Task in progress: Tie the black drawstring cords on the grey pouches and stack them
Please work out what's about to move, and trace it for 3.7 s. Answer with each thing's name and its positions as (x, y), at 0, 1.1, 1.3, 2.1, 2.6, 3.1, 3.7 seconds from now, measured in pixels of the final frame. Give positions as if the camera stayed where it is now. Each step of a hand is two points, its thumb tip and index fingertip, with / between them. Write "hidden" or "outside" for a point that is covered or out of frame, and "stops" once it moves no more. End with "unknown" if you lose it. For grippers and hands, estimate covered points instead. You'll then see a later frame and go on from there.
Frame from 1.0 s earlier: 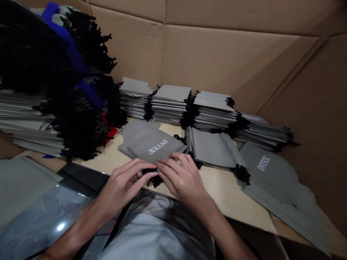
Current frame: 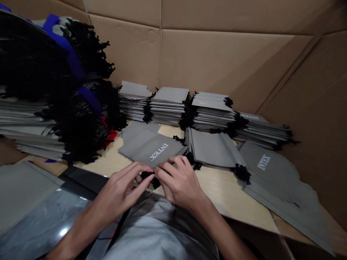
grey INTEX drawstring pouch: (153, 150) (154, 150) (154, 149) (154, 149) (154, 148) (157, 150) (166, 153)
fanned bunch of grey drawstring pouches: hidden hidden hidden hidden hidden (172, 155) (160, 157)
left hand: (149, 177)/(154, 173) (140, 178)/(144, 175) (133, 175)/(142, 178) (144, 176)/(145, 167) (139, 175)/(148, 171) (143, 179)/(147, 177) (140, 177)/(146, 173)
right hand: (160, 174)/(155, 173) (161, 175)/(154, 175) (160, 176)/(155, 175) (156, 176)/(151, 174) (151, 176)/(149, 173) (156, 178)/(152, 180) (156, 174)/(152, 174)

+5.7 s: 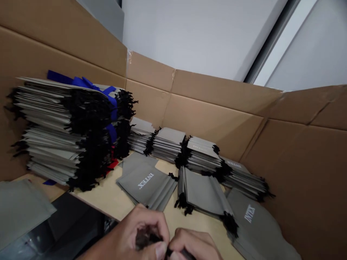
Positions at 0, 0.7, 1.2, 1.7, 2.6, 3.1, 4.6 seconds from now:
fanned bunch of grey drawstring pouches: (152, 189) (152, 189) (152, 189) (152, 189) (163, 188) (166, 191) (173, 194)
left hand: (169, 244)/(160, 250) (118, 171)/(123, 161) (134, 198)/(146, 192) (136, 194)/(150, 188) (139, 212)/(142, 215) (151, 217)/(147, 222) (154, 225)/(155, 224)

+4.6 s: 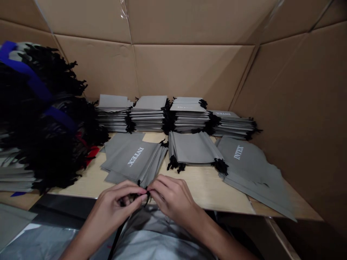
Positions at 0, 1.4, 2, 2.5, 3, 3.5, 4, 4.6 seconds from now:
left hand: (144, 196)/(146, 195) (139, 194)/(145, 191) (139, 190)/(140, 195) (139, 190)/(138, 193) (139, 194)/(140, 190) (138, 198)/(141, 196) (138, 197)/(141, 199) (139, 198)/(141, 201)
right hand: (150, 190)/(149, 193) (151, 190)/(150, 191) (147, 194)/(145, 193) (146, 194)/(142, 193) (146, 196)/(144, 192) (145, 200)/(145, 199) (148, 199)/(145, 198) (149, 200)/(147, 199)

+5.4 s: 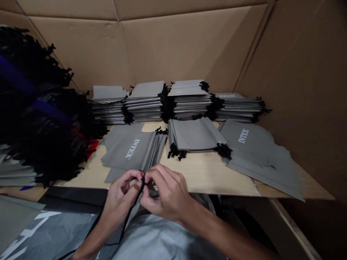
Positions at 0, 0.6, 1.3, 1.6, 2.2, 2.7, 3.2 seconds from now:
left hand: (144, 179)/(141, 181) (143, 185)/(144, 185) (140, 188)/(140, 190) (142, 188)/(142, 188) (145, 185)/(144, 177) (142, 184)/(141, 176) (142, 189)/(137, 180)
right hand: (150, 187)/(146, 183) (152, 185)/(150, 185) (152, 187)/(149, 185) (153, 188)/(149, 185) (152, 186)/(149, 182) (147, 182)/(143, 174) (145, 180)/(143, 177)

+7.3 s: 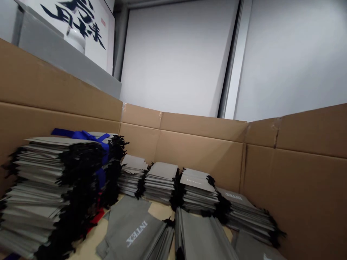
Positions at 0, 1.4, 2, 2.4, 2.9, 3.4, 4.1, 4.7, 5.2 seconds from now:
grey INTEX drawstring pouch: (132, 233) (132, 236) (129, 239) (129, 239) (127, 235) (128, 233) (123, 235) (123, 235) (125, 228)
fanned bunch of grey drawstring pouches: (157, 244) (156, 249) (154, 253) (156, 255) (154, 249) (154, 249) (152, 248) (153, 248) (150, 256)

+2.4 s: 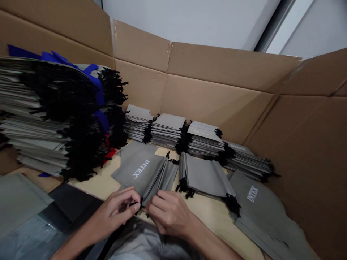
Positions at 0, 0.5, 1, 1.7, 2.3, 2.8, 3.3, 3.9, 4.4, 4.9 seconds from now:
grey INTEX drawstring pouch: (137, 170) (136, 167) (136, 166) (132, 167) (132, 167) (133, 163) (132, 163) (139, 169) (143, 167) (142, 160)
left hand: (140, 202)/(137, 211) (139, 204)/(141, 201) (139, 204)/(142, 202) (136, 205)/(143, 206) (137, 201)/(140, 204) (140, 183)/(139, 185) (138, 180)/(143, 176) (147, 195)/(154, 185) (149, 193)/(155, 181) (153, 180)/(160, 173)
right hand: (150, 209)/(152, 216) (146, 206)/(149, 203) (145, 205)/(150, 204) (146, 206)/(148, 207) (146, 205)/(149, 207) (159, 209)/(148, 199) (158, 206)/(147, 201) (157, 201)/(147, 196) (161, 195)/(150, 187) (178, 183)/(168, 175)

